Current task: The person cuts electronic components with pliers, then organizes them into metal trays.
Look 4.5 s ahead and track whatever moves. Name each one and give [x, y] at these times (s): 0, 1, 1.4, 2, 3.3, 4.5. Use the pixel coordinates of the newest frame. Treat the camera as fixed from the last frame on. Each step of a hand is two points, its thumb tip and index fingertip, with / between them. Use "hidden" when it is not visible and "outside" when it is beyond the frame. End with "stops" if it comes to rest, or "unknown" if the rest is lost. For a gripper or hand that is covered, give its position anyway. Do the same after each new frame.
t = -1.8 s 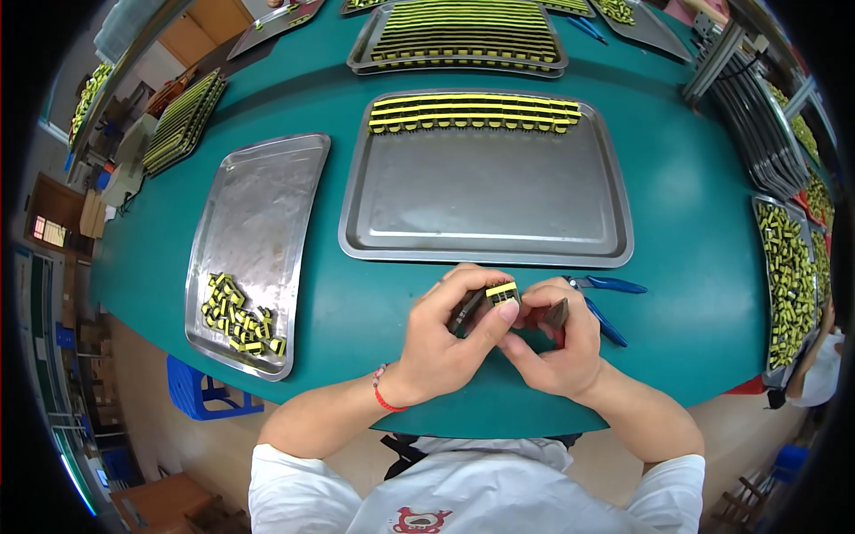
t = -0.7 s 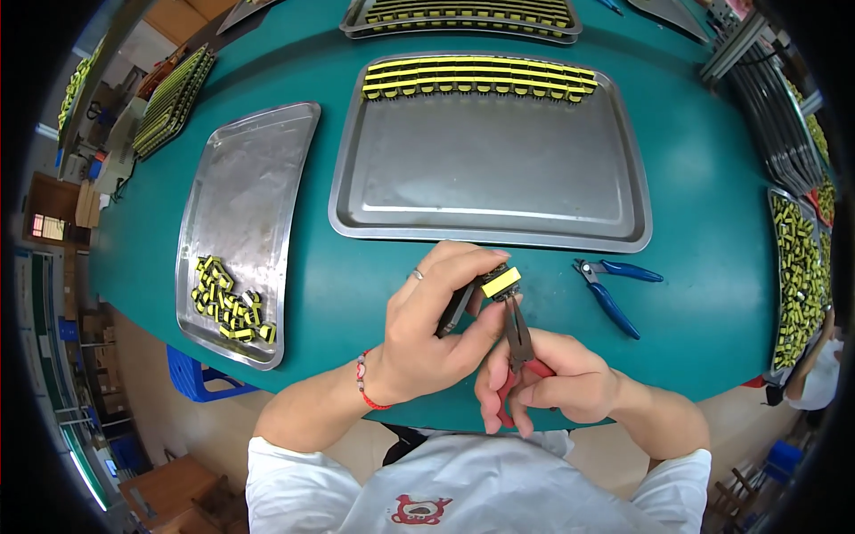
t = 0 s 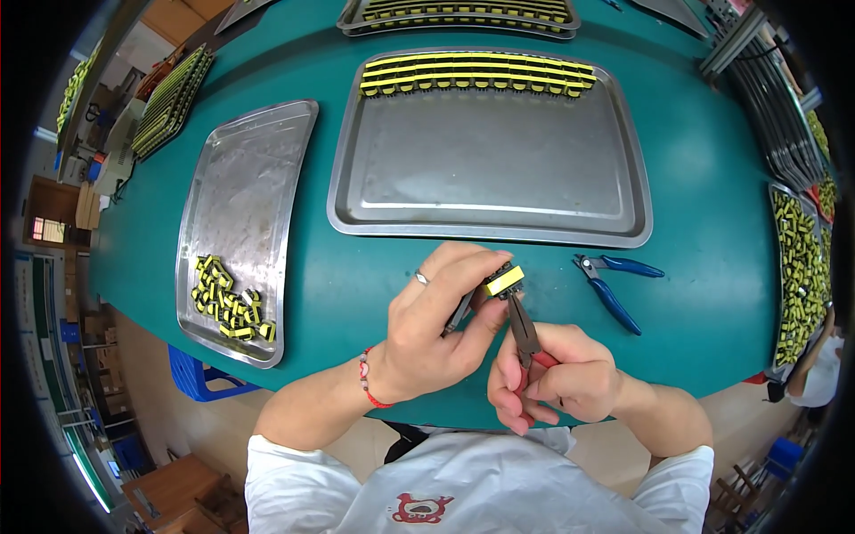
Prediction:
red-handled pliers: [528, 348] [529, 352] [533, 342] [573, 324] [569, 310] [550, 292]
small dark gray metal plate: [458, 312] [454, 312] [455, 306] hidden [474, 299] [508, 311]
yellow and black electronic component: [504, 280] [502, 281] [501, 276] [539, 304] [493, 300] hidden
left hand: [489, 296]/[503, 258] [489, 295]/[495, 256] [495, 293]/[501, 256] [491, 285]/[519, 269] [483, 261]/[533, 234] [526, 316]/[545, 236]
right hand: [540, 397]/[518, 381] [548, 400]/[518, 388] [539, 391]/[519, 380] [517, 325]/[551, 283] [517, 324]/[525, 274] [505, 315]/[500, 281]

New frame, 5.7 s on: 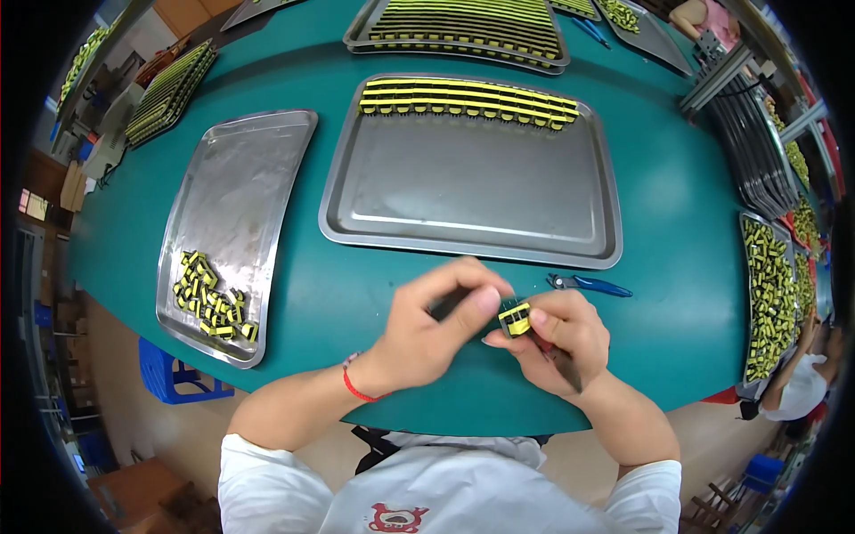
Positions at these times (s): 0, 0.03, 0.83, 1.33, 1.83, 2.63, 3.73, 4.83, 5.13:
red-handled pliers: [558, 360] [559, 361] hidden hidden hidden [426, 302] [419, 279] [487, 337] [488, 335]
small dark gray metal plate: [448, 303] [455, 311] [470, 279] [480, 277] [481, 278] hidden hidden [409, 277] [412, 298]
yellow and black electronic component: [516, 318] [519, 320] [580, 144] [575, 122] [563, 122] [575, 124] stops
left hand: [478, 289]/[497, 285] [499, 311]/[511, 304] [499, 280]/[501, 250] [506, 279]/[508, 250] [506, 280]/[509, 254] [247, 197]/[266, 175] [207, 235]/[203, 217] [459, 281]/[460, 243] [454, 281]/[467, 243]
right hand: [495, 334]/[528, 312] [496, 334]/[532, 315] [579, 152]/[593, 145] [570, 138]/[581, 129] [557, 130]/[575, 119] [417, 323]/[429, 314] [425, 300]/[416, 286] [498, 384]/[454, 369] [500, 382]/[459, 368]

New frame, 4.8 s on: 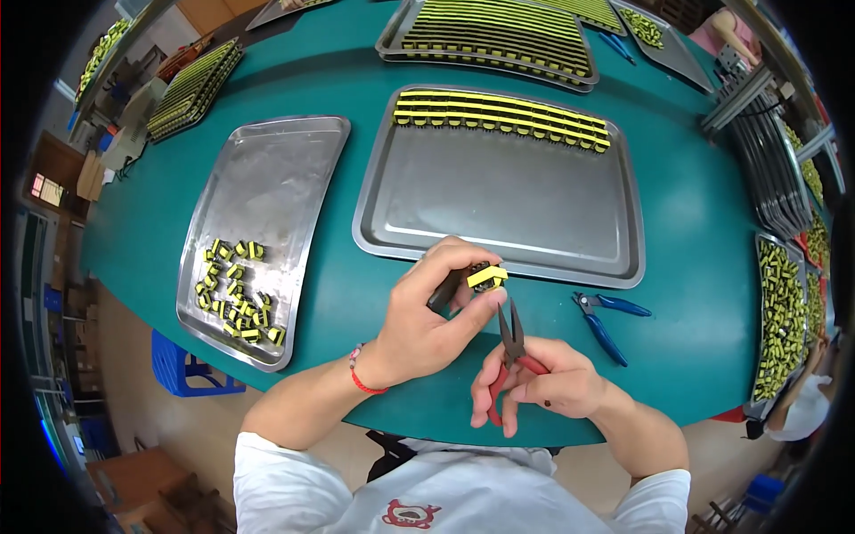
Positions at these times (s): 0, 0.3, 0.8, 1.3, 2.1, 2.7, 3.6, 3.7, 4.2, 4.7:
red-handled pliers: [514, 352] [515, 351] [514, 343] [507, 348] [507, 342] [508, 341] [511, 340] [508, 341] [542, 331] [559, 338]
small dark gray metal plate: [444, 292] [446, 313] [452, 312] [453, 316] [451, 308] [448, 317] [445, 307] [446, 302] [474, 316] [469, 314]
yellow and black electronic component: [486, 278] [493, 286] [495, 284] [492, 288] [488, 285] [492, 292] [486, 287] [486, 281] [506, 304] [528, 311]
left hand: [491, 299]/[495, 262] [486, 298]/[502, 263] [486, 296]/[503, 259] [477, 294]/[500, 269] [483, 294]/[499, 268] [488, 300]/[501, 275] [481, 297]/[493, 271] [485, 297]/[492, 271] [518, 314]/[516, 302] [476, 277]/[514, 294]
right hand: [523, 397]/[482, 382] [524, 395]/[487, 381] [521, 386]/[495, 374] [513, 390]/[491, 377] [515, 384]/[490, 371] [521, 385]/[489, 373] [526, 385]/[495, 373] [515, 385]/[492, 373] [509, 321]/[528, 304] [522, 325]/[540, 291]

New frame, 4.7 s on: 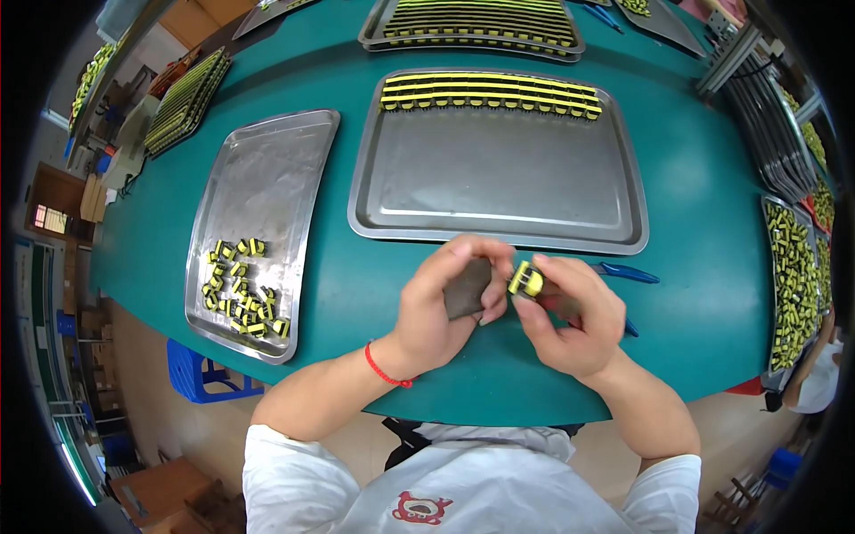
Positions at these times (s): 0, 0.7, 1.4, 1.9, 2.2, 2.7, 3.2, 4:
red-handled pliers: [561, 307] [537, 308] [570, 273] [563, 284] [559, 289] [552, 300] stops
small dark gray metal plate: [466, 288] [479, 293] [472, 290] [468, 280] [457, 281] [483, 320] [498, 300] [498, 303]
yellow and black electronic component: [526, 280] [498, 296] [478, 277] [473, 287] [469, 295] [492, 307] hidden hidden
left hand: [470, 249]/[511, 265] [461, 267]/[539, 251] [479, 236]/[509, 228] [491, 262]/[500, 229] [498, 281]/[496, 213] [515, 317]/[528, 238] [521, 316]/[521, 224] [523, 314]/[529, 243]
right hand: [523, 296]/[536, 258] [493, 317]/[510, 291] [544, 274]/[528, 251] [520, 286]/[523, 274] [513, 310]/[516, 282] [493, 330]/[501, 292] [505, 313]/[498, 286] [502, 320]/[504, 299]

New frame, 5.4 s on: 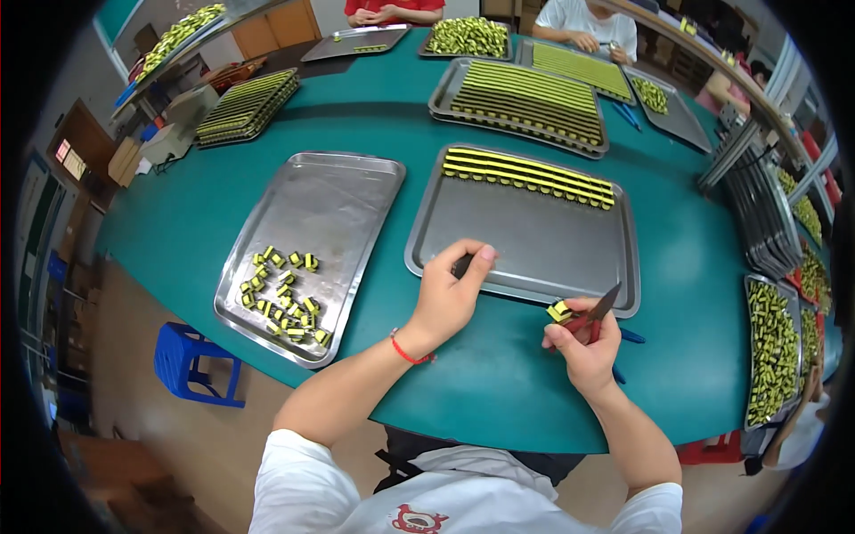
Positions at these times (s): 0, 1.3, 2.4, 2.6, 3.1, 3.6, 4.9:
red-handled pliers: [592, 318] [451, 165] [510, 306] [498, 302] [539, 316] hidden [526, 358]
small dark gray metal plate: [462, 264] hidden hidden hidden hidden [470, 281] [483, 308]
yellow and black electronic component: [558, 312] [453, 173] [442, 172] stops
yellow and black electronic component: hidden hidden hidden hidden [435, 191] [495, 260] [514, 298]
left hand: [491, 254]/[495, 258] [367, 175]/[375, 174] [298, 230]/[300, 213] [312, 263]/[309, 245] [428, 176]/[426, 167] [496, 263]/[504, 249] [519, 315]/[519, 285]
right hand: [542, 335]/[560, 307] [455, 182]/[465, 170] [492, 310]/[498, 318] [487, 322]/[486, 308] [531, 339]/[521, 320] outside [531, 396]/[505, 373]

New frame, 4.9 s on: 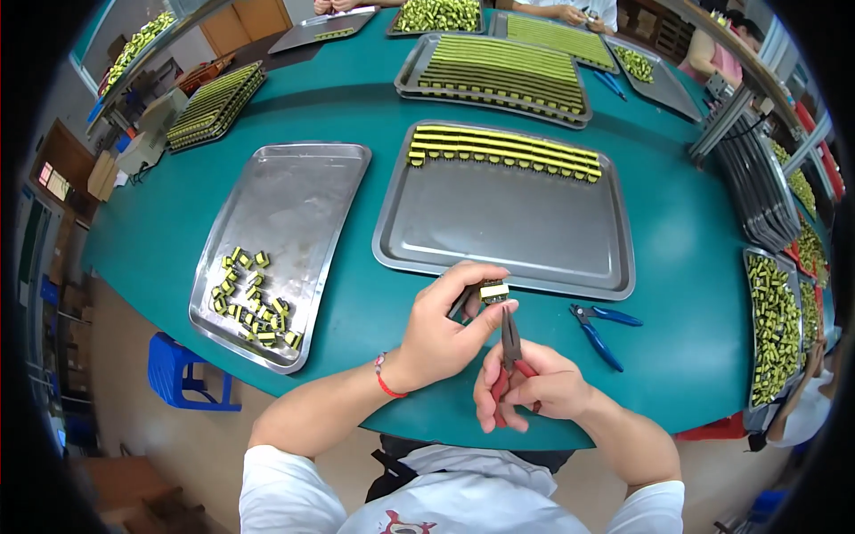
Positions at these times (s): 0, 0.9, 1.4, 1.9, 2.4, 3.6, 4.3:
small dark gray metal plate: [461, 304] [465, 320] [467, 328] [467, 314] stops
yellow and black electronic component: [494, 291] [502, 314] [505, 316] [501, 308] [499, 307] [497, 300] [493, 299]
left hand: [501, 309]/[500, 277] [499, 325]/[515, 296] [496, 324]/[515, 298] [492, 318]/[509, 294] [503, 318]/[500, 293] [504, 314]/[503, 289] [502, 312]/[497, 294]

